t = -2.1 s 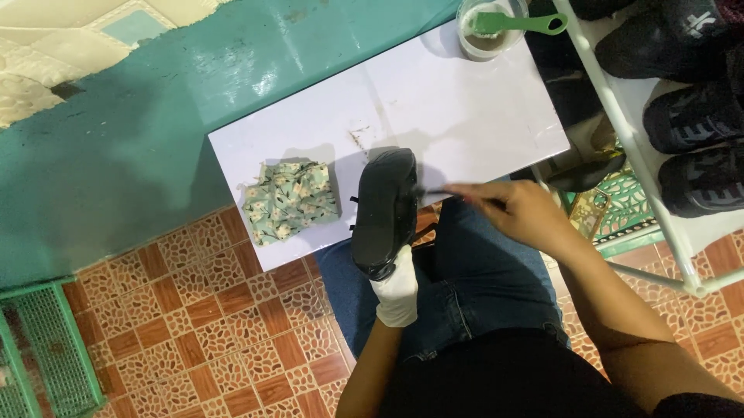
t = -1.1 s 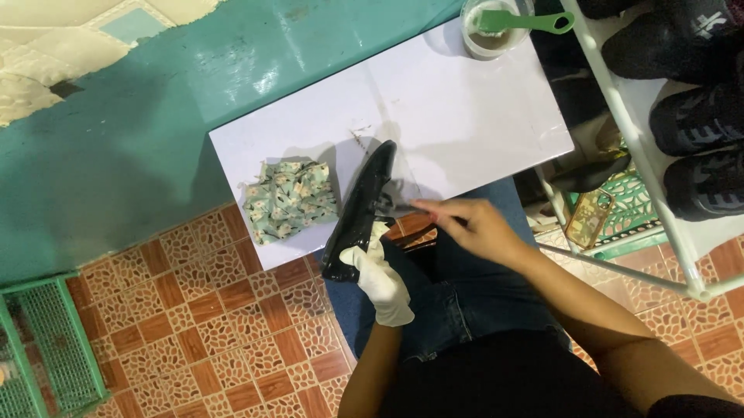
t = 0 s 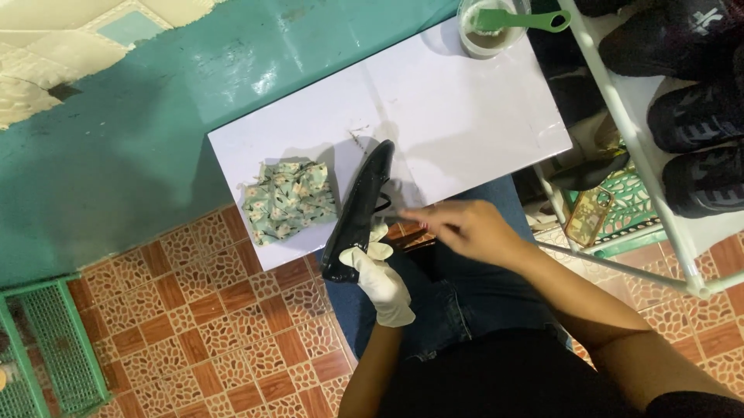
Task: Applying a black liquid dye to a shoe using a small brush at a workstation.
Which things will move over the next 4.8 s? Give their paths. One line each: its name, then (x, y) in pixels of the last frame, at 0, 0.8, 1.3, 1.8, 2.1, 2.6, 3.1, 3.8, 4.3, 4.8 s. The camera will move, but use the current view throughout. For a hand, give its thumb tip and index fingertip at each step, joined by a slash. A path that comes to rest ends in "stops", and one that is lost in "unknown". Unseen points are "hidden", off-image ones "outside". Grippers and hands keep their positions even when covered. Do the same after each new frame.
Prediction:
black patent strap shoe: (358, 211) (355, 213) (330, 201) (343, 198) (350, 197) (349, 198) (346, 193) (349, 189) (342, 188) (343, 179)
small black toothbrush: (407, 217) (416, 170) (400, 183) (357, 218) (373, 228) (365, 215) (367, 223) (372, 216) (414, 226) (382, 232)
left hand: (366, 244)/(360, 236) (360, 253)/(359, 236) (306, 217)/(326, 190) (293, 229)/(315, 192) (305, 234)/(323, 198) (326, 226)/(333, 196) (319, 232)/(320, 198) (312, 219)/(314, 193) (320, 219)/(319, 200) (329, 213)/(357, 187)
right hand: (427, 220)/(407, 216) (434, 183)/(416, 168) (423, 195)/(410, 180) (392, 225)/(367, 212) (409, 236)/(381, 224) (396, 229)/(366, 216) (399, 233)/(374, 220) (400, 230)/(377, 215) (433, 246)/(428, 234) (399, 246)/(399, 243)

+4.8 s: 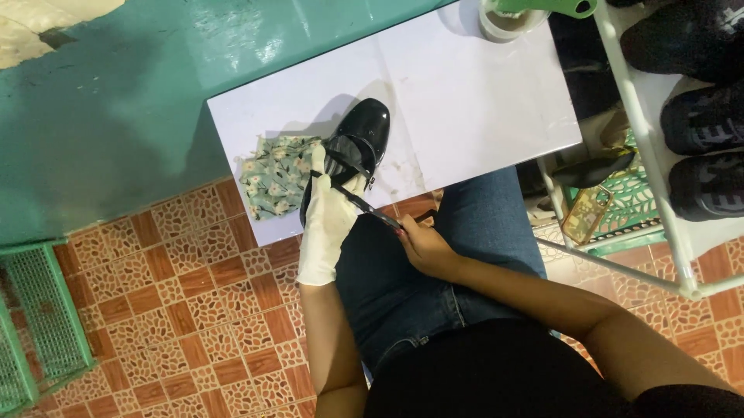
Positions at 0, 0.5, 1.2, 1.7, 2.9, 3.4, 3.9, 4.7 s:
small black toothbrush: (381, 217) (388, 225) (382, 209) (393, 216) (471, 103) (517, 17) (549, 4) (392, 195)
left hand: (331, 193)/(361, 168) (337, 192)/(346, 177) (336, 196)/(334, 183) (340, 193)/(331, 182) (307, 167)/(351, 151) (341, 180)/(352, 161) (312, 163)/(338, 174) (304, 195)/(324, 203)
right hand: (398, 232)/(398, 229) (403, 237)/(406, 233) (399, 224)/(399, 222) (410, 231)/(408, 223) (487, 140)/(479, 135) (540, 31)/(524, 9) (563, 29)/outside (427, 213)/(409, 196)

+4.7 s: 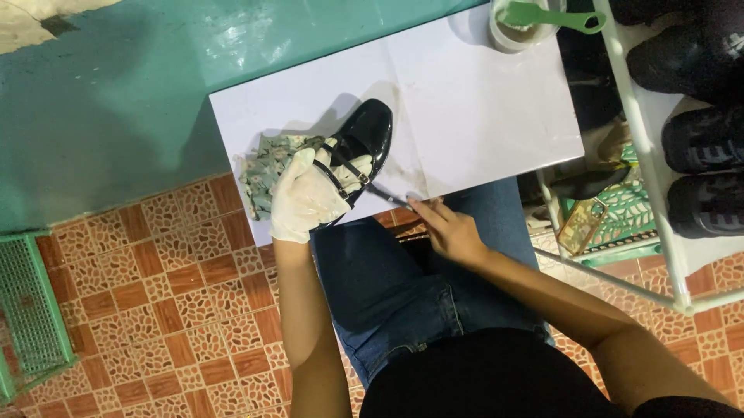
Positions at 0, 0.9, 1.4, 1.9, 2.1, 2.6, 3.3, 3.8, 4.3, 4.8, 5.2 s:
black patent strap shoe: (352, 154) (351, 153) (351, 153) (354, 153) (357, 160) (379, 176) (384, 191) stops
small black toothbrush: (395, 200) (405, 183) (394, 194) (398, 183) (403, 179) (414, 194) (419, 188) (418, 187) (421, 176) (418, 171) (411, 162)
left hand: (305, 196)/(325, 205) (289, 156)/(304, 164) (311, 158)/(320, 160) (341, 168)/(342, 151) (346, 173)/(348, 150) (342, 166)/(368, 165) (337, 176)/(344, 175) (350, 171)/(347, 170) (344, 174)/(364, 172) (338, 172)/(366, 176) (341, 176)/(357, 173)
right hand: (429, 219)/(413, 201) (436, 208)/(420, 187) (431, 207)/(412, 192) (428, 196)/(407, 181) (434, 192)/(411, 180) (444, 192)/(418, 188) (446, 190)/(419, 184) (440, 194)/(413, 193) (447, 186)/(421, 182) (438, 170)/(417, 165) (433, 165)/(413, 166)

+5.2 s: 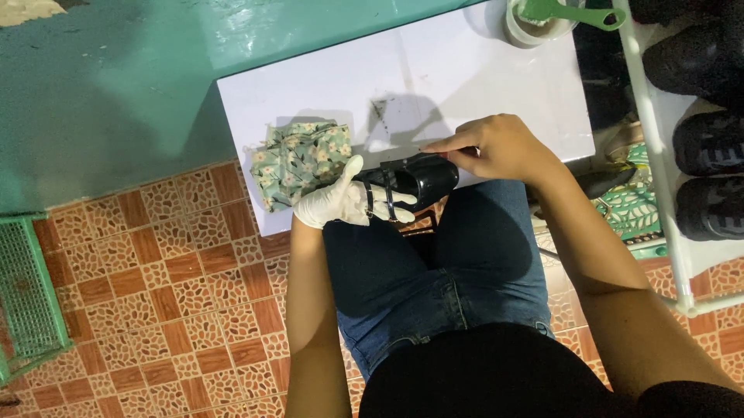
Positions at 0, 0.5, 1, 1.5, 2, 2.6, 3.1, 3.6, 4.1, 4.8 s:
small black toothbrush: (423, 157) (434, 163) (432, 187) (426, 162) (429, 172) (432, 210) (431, 209) (429, 207) (557, 32) (549, 35)
left hand: (348, 170)/(365, 167) (338, 164)/(365, 163) (344, 161)/(372, 160) (334, 159)/(363, 158) (338, 161)/(363, 159) (327, 163)/(362, 158) (332, 164)/(366, 161) (327, 164)/(360, 163) (347, 209)/(352, 196) (312, 213)/(339, 165)
right hand: (445, 161)/(425, 162) (455, 164)/(432, 162) (448, 179)/(428, 180) (448, 167)/(428, 162) (449, 178)/(427, 174) (453, 205)/(431, 204) (449, 202)/(425, 199) (455, 200)/(432, 197) (575, 56)/(568, 29) (571, 46)/(553, 26)

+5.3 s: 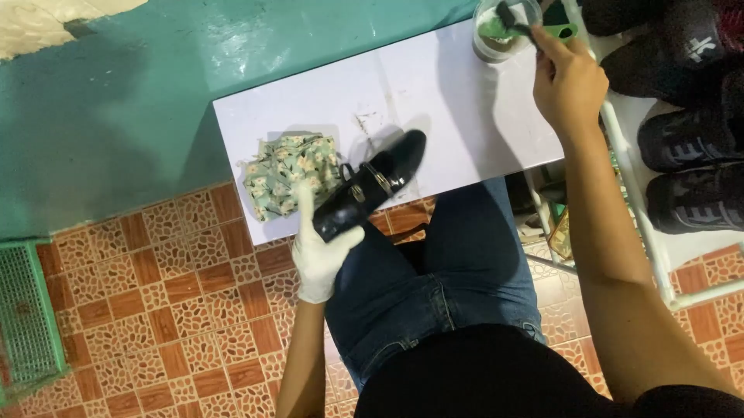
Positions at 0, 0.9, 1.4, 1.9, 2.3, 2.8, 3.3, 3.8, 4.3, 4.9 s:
black patent strap shoe: (370, 186) (358, 154) (373, 128) (382, 124) (382, 127) (381, 128) (384, 121) (385, 123) (386, 120) (383, 114)
small black toothbrush: (523, 30) (520, 42) (436, 139) (382, 159) (383, 163) (380, 160) (382, 151) (384, 145) (391, 144) (396, 154)
left hand: (357, 231)/(303, 185) (311, 174)/(330, 176) (344, 150)/(317, 134) (331, 142)/(335, 138) (328, 142)/(333, 141) (324, 135)/(332, 138) (337, 125)/(338, 133) (333, 146)/(337, 151) (334, 140)/(338, 147) (338, 108)/(338, 129)
right hand: (551, 51)/(539, 21) (537, 68)/(531, 39) (446, 148)/(436, 139) (398, 167)/(382, 157) (404, 168)/(386, 159) (403, 170)/(387, 160) (404, 167)/(390, 157) (408, 167)/(393, 155) (405, 164)/(395, 159) (414, 166)/(402, 160)

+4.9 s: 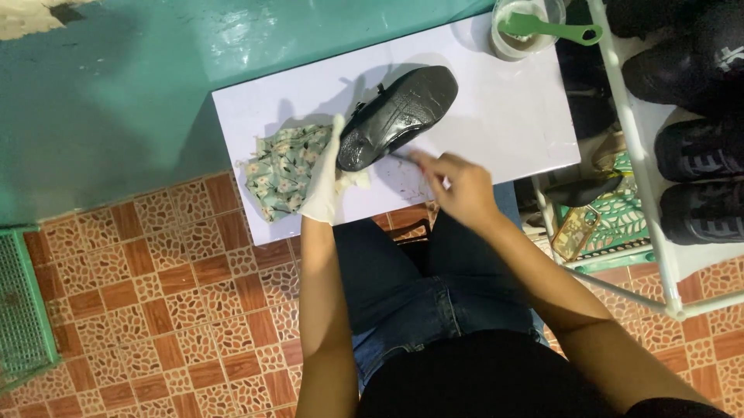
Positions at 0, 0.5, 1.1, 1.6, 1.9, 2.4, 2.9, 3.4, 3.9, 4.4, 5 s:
small black toothbrush: (408, 159) (408, 157) (412, 164) (415, 165) (538, 39) (530, 43) (649, 1) (450, 125) (550, 46) (462, 113) (418, 149)
left hand: (351, 111)/(347, 130) (348, 122)/(349, 118) (345, 122)/(347, 115) (343, 123)/(343, 117) (345, 138)/(345, 118) (344, 134)/(348, 120) (353, 189)/(348, 126) (358, 148)/(352, 129) (351, 127)/(352, 125) stops
right hand: (427, 172)/(415, 165) (426, 175)/(413, 166) (431, 177)/(418, 163) (436, 174)/(428, 168) (555, 76)/(550, 54) (549, 51)/(534, 36) (634, 27)/outside (470, 147)/(460, 131) (560, 108)/(557, 77) (479, 130)/(478, 119) (440, 159)/(423, 144)

